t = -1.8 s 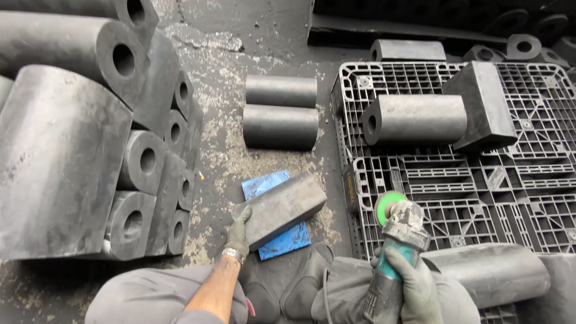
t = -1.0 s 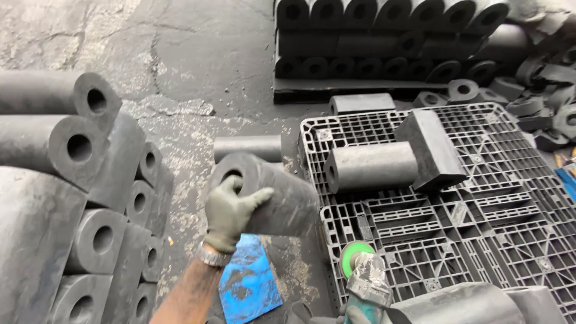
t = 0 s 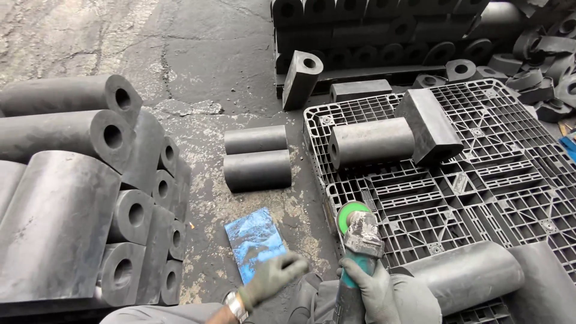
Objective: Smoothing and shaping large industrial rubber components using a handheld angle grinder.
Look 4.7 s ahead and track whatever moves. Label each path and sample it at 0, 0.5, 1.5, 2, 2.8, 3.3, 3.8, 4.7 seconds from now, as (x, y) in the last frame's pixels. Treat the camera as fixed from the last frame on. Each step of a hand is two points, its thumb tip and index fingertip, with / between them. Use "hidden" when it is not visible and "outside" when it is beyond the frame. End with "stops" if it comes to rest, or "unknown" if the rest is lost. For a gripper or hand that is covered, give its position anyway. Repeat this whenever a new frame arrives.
teal angle grinder with green disc: (359, 257) (323, 265) (268, 257) (249, 246) (187, 258) (192, 261) (190, 260) (280, 292)
D-shaped rubber block with bore: (464, 277) (464, 277) (484, 280) (463, 241) (254, 228) (267, 244) (266, 238) (228, 254)
left hand: (304, 270)/(308, 269) (335, 301)/(330, 275) (281, 279)/(277, 274) (266, 270)/(260, 256) (207, 273)/(207, 267) (210, 277)/(203, 266) (210, 277)/(206, 267) (277, 317)/(284, 308)
right hand: (347, 262)/(350, 256) (370, 275)/(369, 251) (518, 248)/(536, 265) (477, 235)/(466, 229) (255, 256)/(268, 238) (302, 246)/(280, 243) (270, 264)/(277, 244) (287, 287)/(284, 286)

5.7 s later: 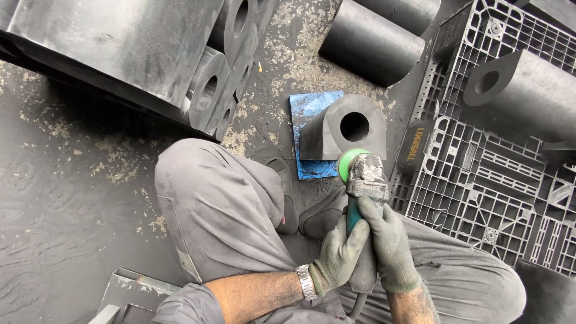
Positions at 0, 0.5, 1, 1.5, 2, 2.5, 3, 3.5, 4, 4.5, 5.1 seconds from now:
teal angle grinder with green disc: (364, 205) (363, 207) (417, 222) (390, 211) (372, 197) (385, 191) (392, 195) (395, 197) (391, 199) (391, 197) (386, 168)
left hand: (362, 224)/(361, 224) (359, 224)/(362, 222) (402, 208)/(376, 209) (342, 108)/(333, 93) (335, 104)/(335, 93) stops
right hand: (365, 200)/(354, 205) (364, 201)/(355, 205) (435, 217)/(413, 206) (396, 200)/(381, 203) (369, 189)/(361, 193) (381, 180)/(369, 187) (390, 179)/(378, 185) (399, 178)/(385, 180) (397, 177)/(381, 179) (397, 177)/(382, 177) (396, 153)/(380, 157)

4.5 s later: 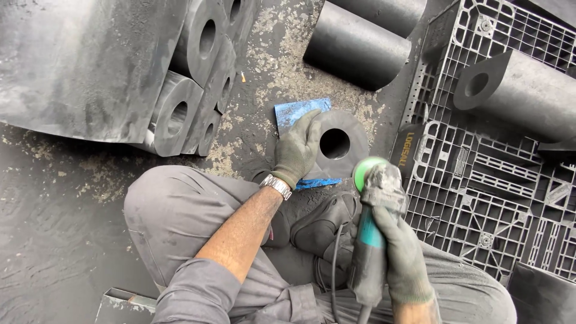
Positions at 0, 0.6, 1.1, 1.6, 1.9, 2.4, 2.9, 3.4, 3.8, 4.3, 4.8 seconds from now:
teal angle grinder with green disc: (375, 225) (370, 193) (386, 252) (381, 254) (367, 253) (372, 252) (367, 250) (372, 243) (372, 240) (368, 243) (360, 254)
D-shaped rubber block with bore: (332, 146) (330, 144) (334, 146) (334, 165) stops
left hand: (319, 123)/(317, 109) (319, 123)/(316, 109) (322, 141)/(314, 109) (337, 157)/(361, 137) (339, 153)/(356, 132) (340, 152)/(354, 131) (344, 152)/(352, 130) (349, 135)/(351, 129) stops
right hand: (381, 204)/(367, 202) (381, 179)/(365, 180) (392, 237)/(372, 239) (381, 240)/(367, 242) (361, 241)/(353, 239) (363, 240)/(356, 237) (357, 241)/(352, 237) (364, 231)/(359, 229) (367, 228)/(358, 226) (363, 234)/(356, 231) (355, 248)/(351, 244)

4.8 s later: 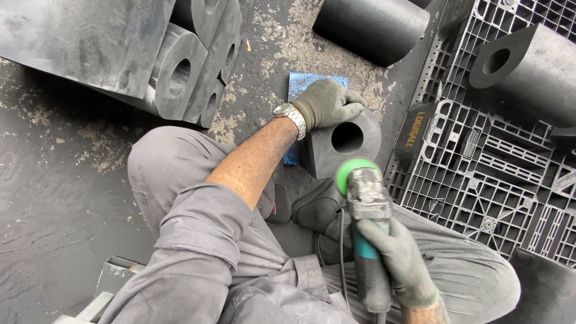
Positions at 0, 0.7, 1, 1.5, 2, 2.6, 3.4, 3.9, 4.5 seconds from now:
teal angle grinder with green disc: (368, 230) (407, 225) (415, 234) (372, 235) (349, 229) (356, 221) (371, 217) (369, 216) (395, 222)
left hand: (359, 110)/(363, 105) (360, 109)/(362, 105) (346, 132)/(310, 99) (338, 130)/(345, 82) (336, 136)/(354, 90) (349, 126)/(353, 91) (351, 110)/(353, 94) (351, 110)/(353, 95) (351, 130)/(340, 88)
right hand: (364, 224)/(358, 221) (410, 214)/(394, 210) (421, 225)/(401, 221) (367, 229)/(361, 221) (345, 225)/(343, 218) (349, 215)/(348, 210) (371, 207)/(363, 208) (369, 206)/(361, 205) (402, 217)/(382, 209)

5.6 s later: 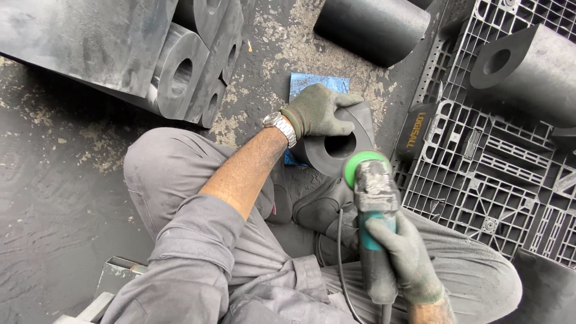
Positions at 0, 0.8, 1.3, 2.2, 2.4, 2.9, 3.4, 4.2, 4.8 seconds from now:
teal angle grinder with green disc: (375, 223) (382, 227) (383, 218) (398, 226) (384, 227) (369, 226) (370, 233) (335, 215) (330, 212)
left hand: (347, 129)/(359, 99) (349, 111)/(357, 99) (351, 103)/(351, 98) (337, 139)/(300, 97) (319, 139)/(300, 86) (324, 133)/(347, 86) (324, 136)/(350, 86) (324, 137)/(350, 87) (340, 100)/(349, 89)
right hand: (371, 220)/(365, 213) (373, 223)/(366, 216) (375, 216)/(368, 209) (399, 220)/(385, 208) (381, 223)/(370, 217) (359, 222)/(354, 217) (358, 230)/(355, 223) (328, 215)/(332, 206) (323, 212)/(327, 204)

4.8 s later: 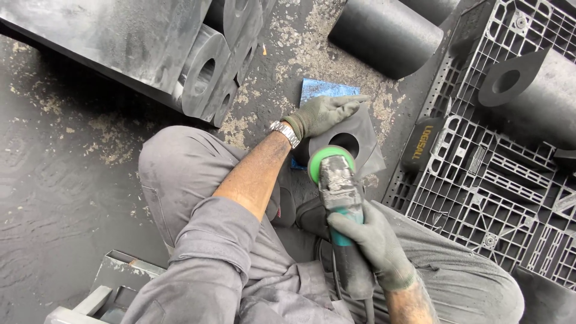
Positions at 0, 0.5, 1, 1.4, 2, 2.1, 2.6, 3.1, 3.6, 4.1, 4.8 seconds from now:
teal angle grinder with green disc: (343, 218) (363, 222) (415, 234) (395, 233) (383, 233) (381, 232) (374, 235) (370, 227) (382, 220) (383, 244) (383, 223)
left hand: (357, 109)/(365, 100) (358, 111)/(365, 101) (345, 140)/(346, 103) (337, 136)/(366, 108) (336, 138)/(366, 111) (336, 137)/(366, 111) (337, 137)/(367, 111) (341, 139)/(366, 110) (343, 139)/(365, 111) (348, 137)/(359, 111) (346, 139)/(356, 112)
right hand: (338, 218)/(340, 210) (361, 217)/(357, 213) (418, 227)/(402, 221) (391, 226)/(381, 222) (373, 228)/(366, 222) (372, 227)/(366, 222) (363, 230)/(359, 222) (360, 224)/(357, 218) (378, 215)/(370, 209) (383, 237)/(372, 233) (381, 214)/(372, 211)

